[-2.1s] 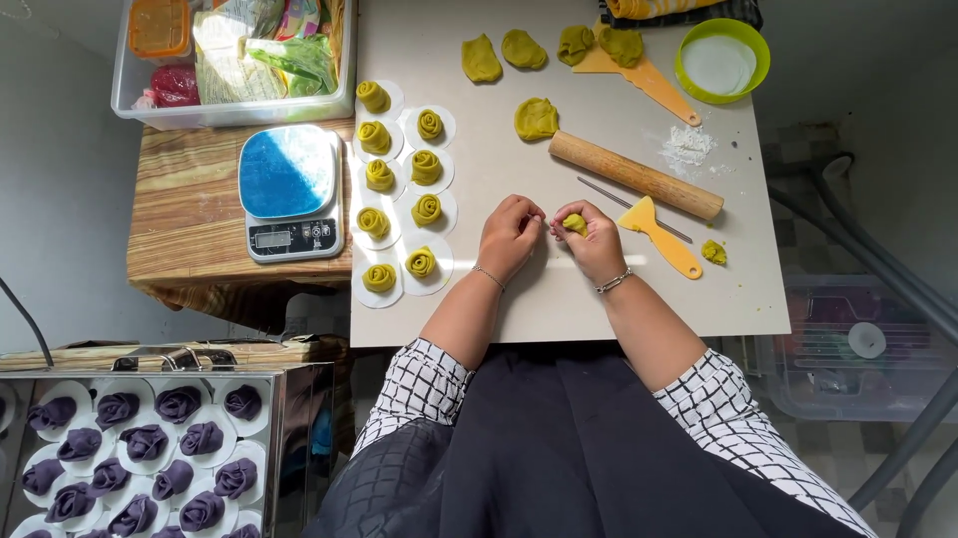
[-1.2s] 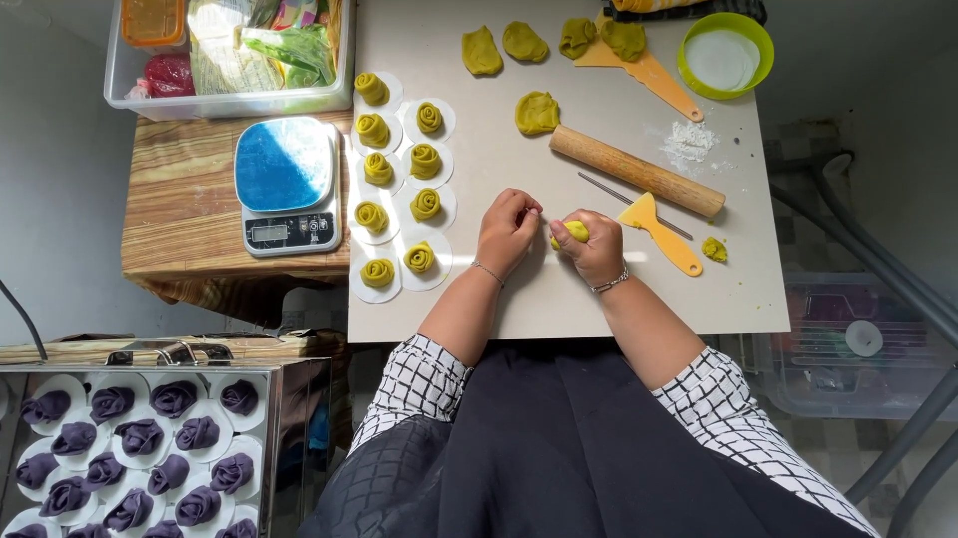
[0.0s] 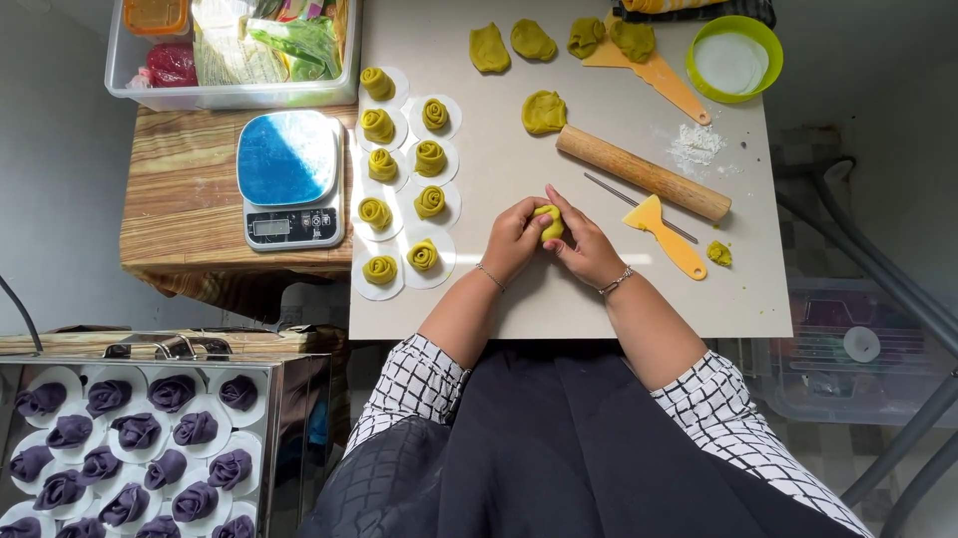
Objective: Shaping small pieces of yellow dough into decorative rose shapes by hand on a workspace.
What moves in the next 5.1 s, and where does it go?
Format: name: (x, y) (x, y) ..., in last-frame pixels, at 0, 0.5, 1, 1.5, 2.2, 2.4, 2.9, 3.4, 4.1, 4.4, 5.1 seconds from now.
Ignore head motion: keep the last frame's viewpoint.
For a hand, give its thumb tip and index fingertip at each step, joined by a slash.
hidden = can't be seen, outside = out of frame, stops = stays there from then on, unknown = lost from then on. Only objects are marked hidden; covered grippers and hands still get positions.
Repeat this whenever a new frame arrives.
small yellow dough lump: (551, 223) (560, 226) (569, 223) (571, 215) (545, 215) (527, 198) (521, 217) (523, 225) (544, 207) (537, 225) (533, 225)
left hand: (550, 215)/(554, 208) (553, 222)/(568, 211) (576, 256)/(574, 215) (570, 237)/(574, 212) (548, 211)/(553, 198) (527, 199)/(530, 175) (546, 204)/(543, 200) (544, 211)/(530, 233) (547, 209)/(554, 193) (559, 225)/(548, 216) (555, 219)/(542, 218)
right hand: (542, 244)/(550, 188) (561, 241)/(556, 202) (557, 222)/(557, 207) (578, 216)/(558, 187) (564, 215)/(552, 186) (573, 207)/(555, 188) (575, 201)/(553, 212) (572, 203)/(553, 218) (585, 198)/(564, 215) stops

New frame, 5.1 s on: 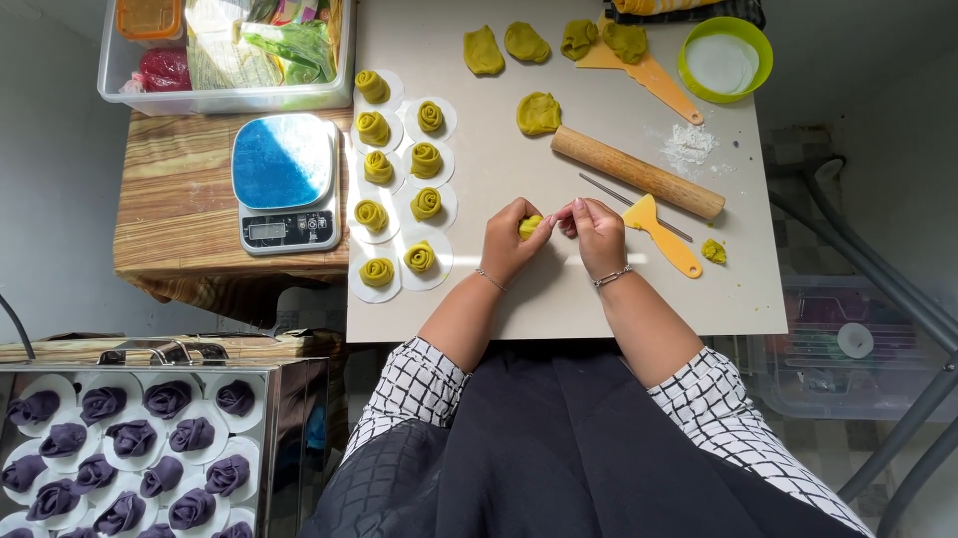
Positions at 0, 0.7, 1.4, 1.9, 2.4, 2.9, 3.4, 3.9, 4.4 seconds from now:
small yellow dough lump: (530, 226) (527, 235) (532, 204) (522, 218) (521, 234) (537, 209) (520, 219) (518, 229) (518, 206)
left hand: (551, 220)/(539, 219) (552, 219)/(534, 244) (523, 202)/(528, 174) (549, 215)/(548, 206) (544, 217)/(531, 249) (539, 207)/(542, 187) (530, 198)/(541, 211) (541, 209)/(530, 246) (533, 202)/(529, 179)

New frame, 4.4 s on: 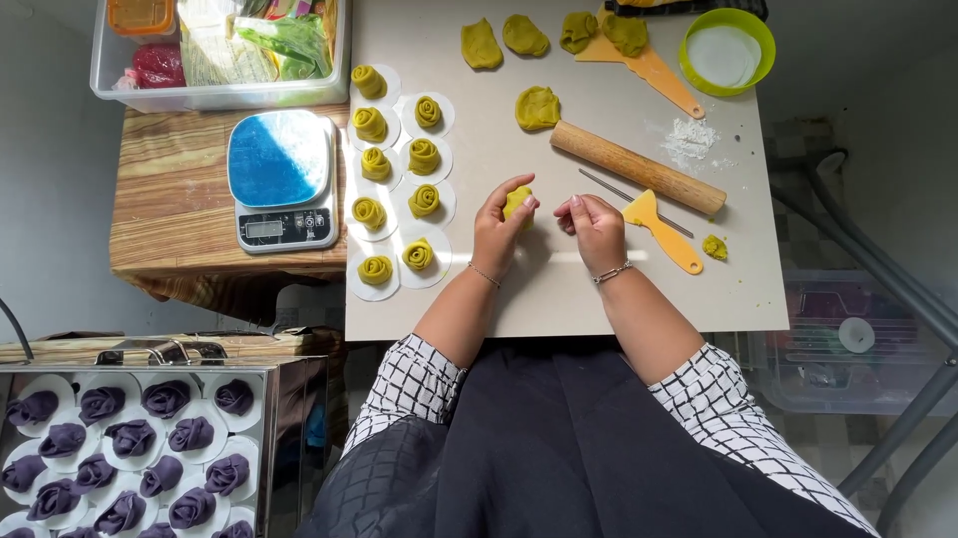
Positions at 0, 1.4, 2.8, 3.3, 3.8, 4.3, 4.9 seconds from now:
small yellow dough lump: (516, 203) (524, 215) (540, 207) (508, 207) (509, 218) (535, 205) (516, 212)
left hand: (531, 199)/(527, 176) (543, 206)/(548, 205) (550, 225)/(541, 187) (527, 196)/(526, 194) (538, 203)/(533, 222) (545, 211)/(532, 171) (527, 198)/(533, 189)

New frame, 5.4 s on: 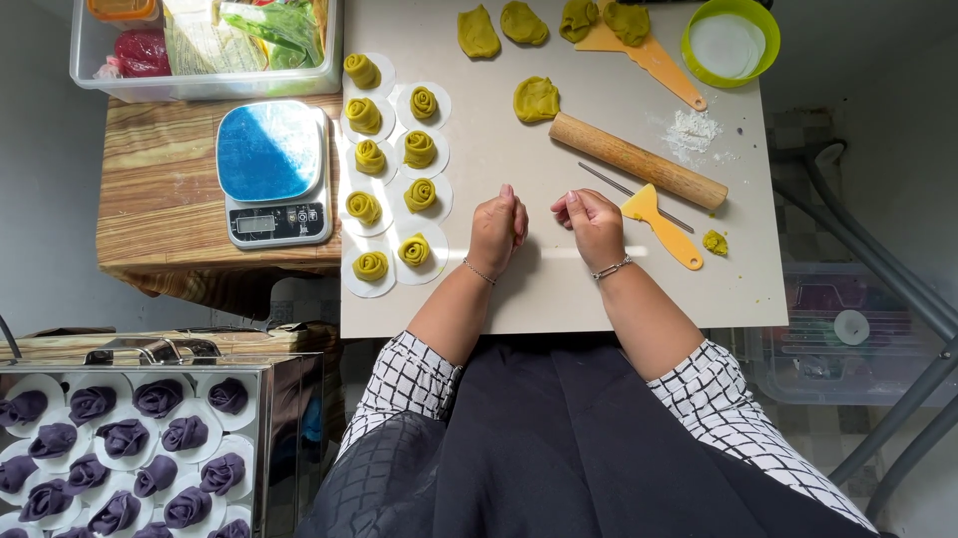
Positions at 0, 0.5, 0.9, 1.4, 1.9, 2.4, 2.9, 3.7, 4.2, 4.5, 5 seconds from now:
left hand: (505, 185)/(521, 231) (527, 191)/(543, 208) (552, 211)/(541, 203) (519, 192)/(540, 218) (519, 185)/(536, 173) (545, 209)/(523, 165) (527, 198)/(533, 183) (559, 224)/(541, 177) (544, 205)/(545, 197) (549, 209)/(539, 232) (527, 194)/(547, 210)

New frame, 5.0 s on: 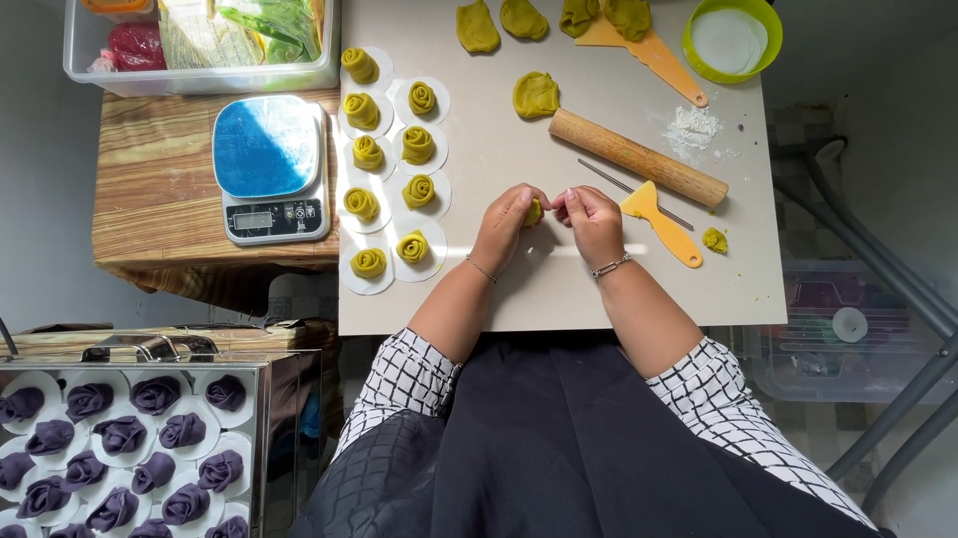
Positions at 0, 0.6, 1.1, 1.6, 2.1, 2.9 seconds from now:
small yellow dough lump: (531, 212) (526, 217) (506, 218) (553, 198) (601, 200) (598, 214)
left hand: (526, 190)/(547, 206) (551, 219)/(542, 167) (527, 189)/(522, 234) (549, 211)/(547, 167) (541, 204)/(538, 170) (518, 204)/(521, 184)
right hand: (570, 190)/(555, 207) (569, 189)/(556, 207) (569, 189)/(554, 208) (576, 206)/(563, 165) (578, 190)/(582, 194) (574, 194)/(577, 236)

